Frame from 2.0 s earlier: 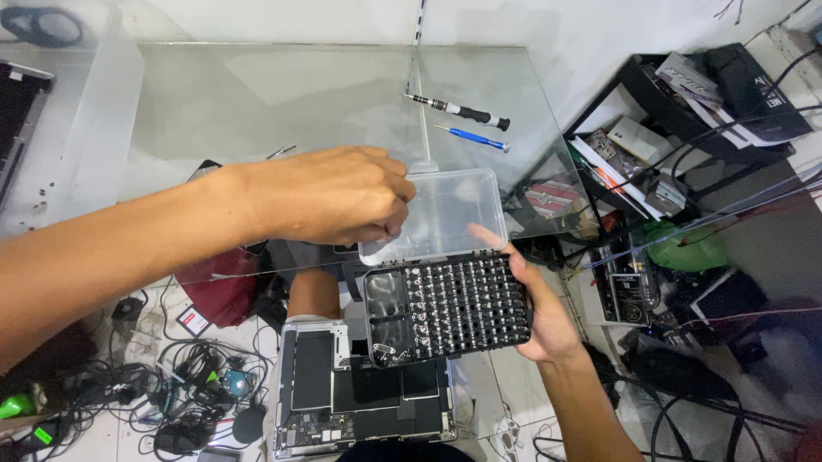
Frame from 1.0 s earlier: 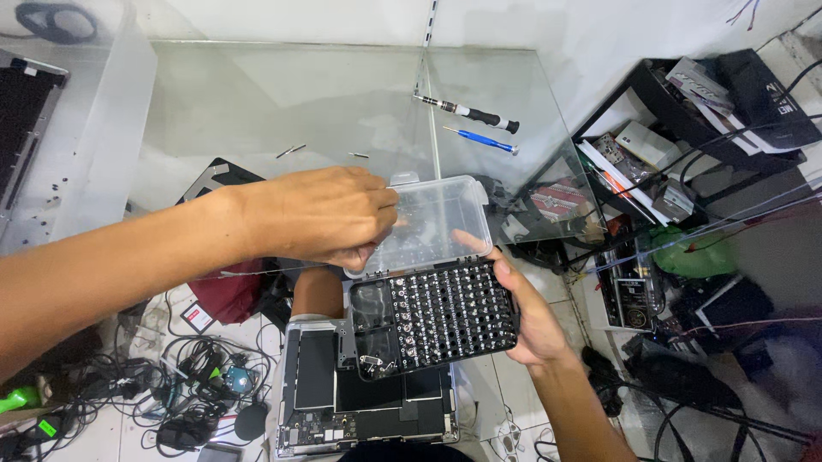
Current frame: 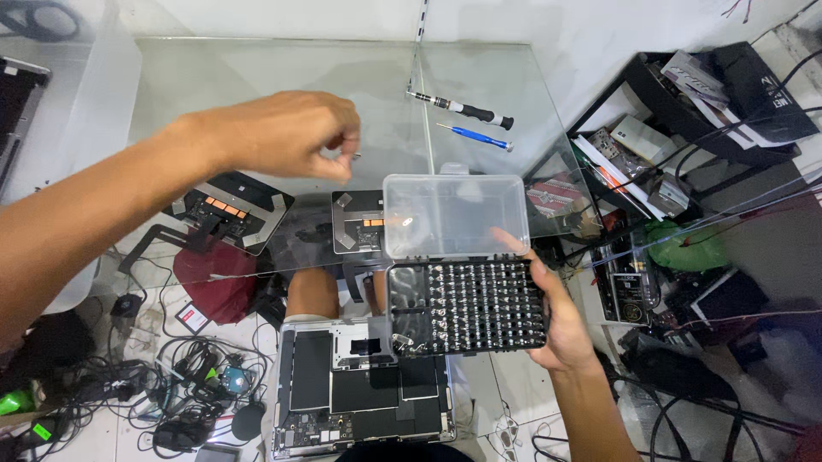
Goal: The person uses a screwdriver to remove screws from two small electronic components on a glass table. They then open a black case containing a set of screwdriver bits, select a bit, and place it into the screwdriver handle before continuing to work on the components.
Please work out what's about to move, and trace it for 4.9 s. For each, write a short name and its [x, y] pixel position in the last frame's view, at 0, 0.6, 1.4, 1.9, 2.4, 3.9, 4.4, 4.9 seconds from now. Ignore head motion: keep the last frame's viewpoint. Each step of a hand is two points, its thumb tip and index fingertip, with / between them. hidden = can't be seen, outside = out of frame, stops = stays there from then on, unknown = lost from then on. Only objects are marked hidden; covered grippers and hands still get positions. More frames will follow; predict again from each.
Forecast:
black screwdriver bit case with clear lid: [462, 282] [462, 280] [442, 291] [437, 290] [435, 291] [556, 115] [555, 75] [540, 83]
left hand: [348, 171]/[334, 162] [322, 174]/[309, 172] [379, 236]/[370, 227] [377, 232]/[367, 224] [372, 229]/[368, 216] [318, 170]/[309, 163] [330, 165]/[324, 166] [466, 115]/[450, 123]
right hand: [535, 262]/[497, 230] [536, 259]/[499, 229] [514, 271]/[482, 239] [511, 273]/[482, 240] [507, 275]/[479, 241] [641, 98]/[607, 87] [617, 64]/[595, 58] [598, 71]/[585, 77]

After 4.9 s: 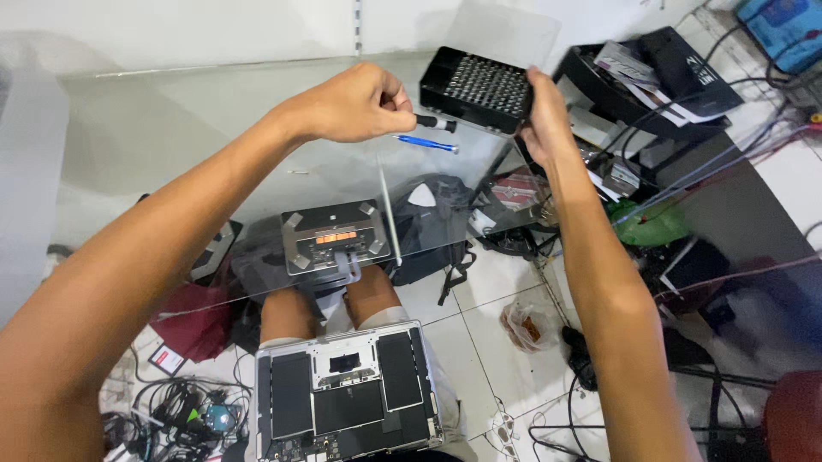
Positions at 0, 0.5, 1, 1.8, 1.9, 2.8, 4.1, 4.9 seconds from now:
black screwdriver bit case with clear lid: [479, 85] [468, 94] [465, 96] [456, 99] stops
small silver metal shim: hidden hidden hidden [346, 196] [345, 201] [382, 240] [364, 245] [362, 247]
left hand: [402, 124]/[388, 133] [422, 121]/[412, 135] [389, 129]/[384, 145] [352, 200]/[332, 211] [352, 205]/[333, 213] [327, 254]/[341, 246] [336, 255]/[347, 248] [205, 223]/[223, 209]
right hand: [531, 69]/[520, 75] [514, 91]/[509, 110] [534, 84]/[513, 118] [352, 193]/[353, 186] [351, 195]/[346, 191] [391, 238]/[388, 238] [378, 236]/[379, 232] [336, 164]/[332, 163]

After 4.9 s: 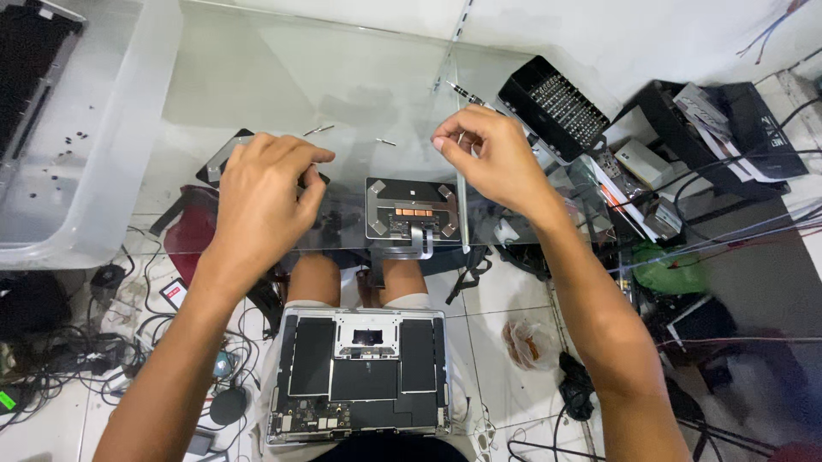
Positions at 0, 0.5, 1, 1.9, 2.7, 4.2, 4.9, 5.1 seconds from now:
left hand: [309, 173]/[328, 164] [342, 180]/[354, 169] [353, 251]/[346, 222] [375, 223]/[370, 223] [358, 231]/[359, 226] [357, 238]/[365, 230] stops
right hand: [441, 145]/[438, 143] [433, 173]/[419, 167] [477, 195]/[469, 182] [387, 211]/[380, 205] [388, 215]/[391, 222] [385, 219]/[390, 219] stops

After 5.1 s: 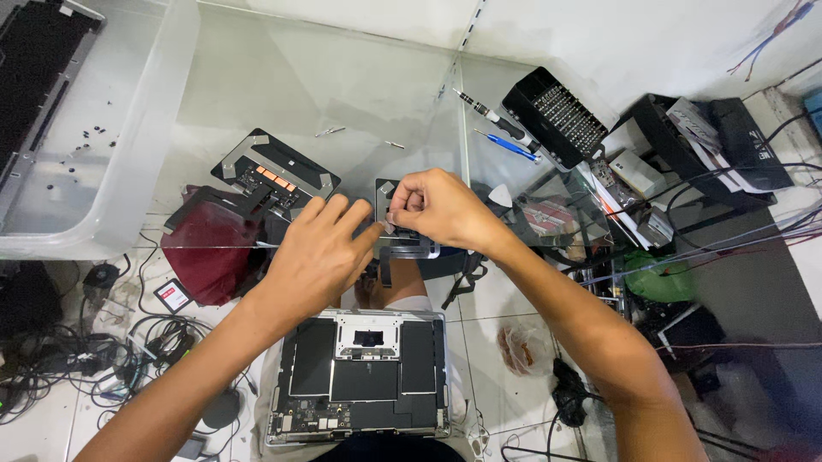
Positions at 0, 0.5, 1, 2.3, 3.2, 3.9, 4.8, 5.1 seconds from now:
black trackpad module with black flex cable: [276, 173] [276, 173] [276, 173] [279, 183] [273, 194] [289, 207] [216, 64] outside
left hand: [367, 238]/[377, 230] [363, 231]/[367, 219] [326, 157]/[328, 130] [311, 226]/[243, 139] [301, 256]/[252, 182] [285, 244]/[297, 263] [192, 110]/[219, 141] outside
right hand: [393, 220]/[395, 217] [483, 182]/[476, 184] [402, 145]/[400, 140] [347, 167]/[343, 152] [295, 206]/[292, 168] [313, 257]/[312, 208] [265, 72]/[262, 45] outside

